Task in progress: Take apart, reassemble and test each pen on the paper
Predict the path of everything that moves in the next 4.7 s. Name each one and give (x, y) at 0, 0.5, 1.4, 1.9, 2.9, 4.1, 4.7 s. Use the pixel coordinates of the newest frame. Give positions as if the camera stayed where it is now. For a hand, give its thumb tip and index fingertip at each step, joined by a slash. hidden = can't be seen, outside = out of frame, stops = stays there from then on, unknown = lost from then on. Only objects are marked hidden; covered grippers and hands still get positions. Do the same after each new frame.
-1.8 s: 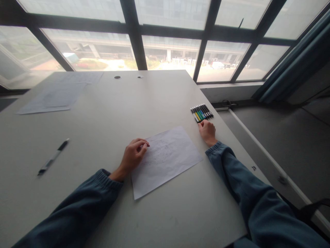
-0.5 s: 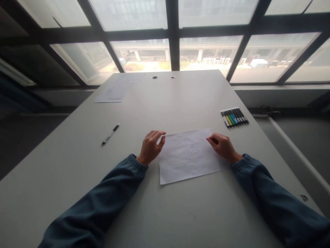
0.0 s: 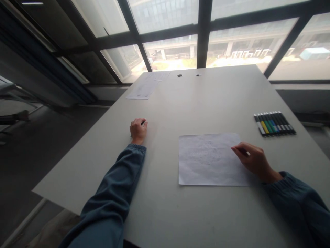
black and white ballpoint pen: (143, 123) (143, 120) (219, 143) (219, 141) (216, 132) stops
left hand: (146, 122)/(146, 121) (144, 121)/(144, 117) (206, 139)/(203, 135) (201, 143)/(202, 140) (197, 136)/(196, 133) stops
right hand: (233, 150)/(236, 154) (233, 150)/(235, 153) (228, 153)/(225, 149) (232, 144)/(231, 142) (230, 137)/(230, 137) stops

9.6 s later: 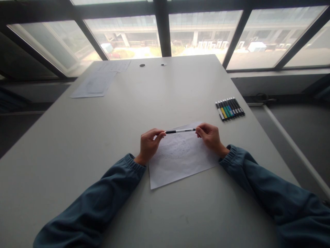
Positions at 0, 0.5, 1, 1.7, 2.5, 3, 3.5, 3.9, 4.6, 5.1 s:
left hand: (166, 134)/(165, 133) (165, 134)/(165, 134) (165, 134)/(166, 135) (166, 133)/(166, 137) (166, 134)/(166, 138) (166, 134)/(166, 139) stops
right hand: (196, 128)/(196, 132) (196, 128)/(196, 132) (196, 128)/(196, 133) (197, 127)/(197, 134) (197, 127)/(197, 134) (197, 127)/(198, 135) (197, 127)/(198, 136) stops

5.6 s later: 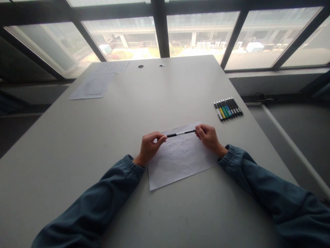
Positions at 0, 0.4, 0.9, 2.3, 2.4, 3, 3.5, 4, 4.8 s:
left hand: (167, 137)/(165, 141) (169, 138)/(167, 137) (168, 139)/(169, 137) (169, 139)/(169, 136) (168, 139)/(169, 138) (168, 140)/(167, 144) (170, 142)/(169, 132) (168, 141)/(170, 140) (168, 141)/(165, 148)
right hand: (196, 126)/(197, 135) (191, 133)/(191, 132) (192, 132)/(192, 134) (193, 132)/(192, 132) (192, 132)/(192, 132) stops

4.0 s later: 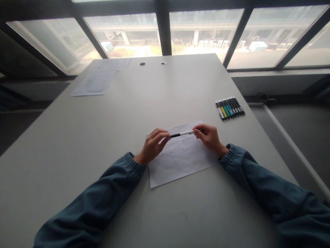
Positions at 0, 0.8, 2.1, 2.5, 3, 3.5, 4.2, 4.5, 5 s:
black and white ballpoint pen: (183, 134) (182, 135) (187, 131) (196, 125) (195, 120) (187, 125) (184, 132) stops
thin pen ink refill: hidden hidden (172, 134) (174, 129) (177, 135) (182, 143) stops
left hand: (169, 139)/(171, 137) (169, 139)/(166, 146) (170, 136)/(171, 135) (164, 133)/(166, 133) (169, 138)/(170, 138) (174, 144)/(175, 144) stops
right hand: (194, 131)/(193, 131) (193, 133)/(193, 132) (199, 127)/(197, 128) (208, 121)/(206, 124) (205, 118)/(204, 120) (196, 124)/(196, 123) (193, 130)/(193, 130) (193, 130)/(192, 131) (185, 143)/(185, 142)

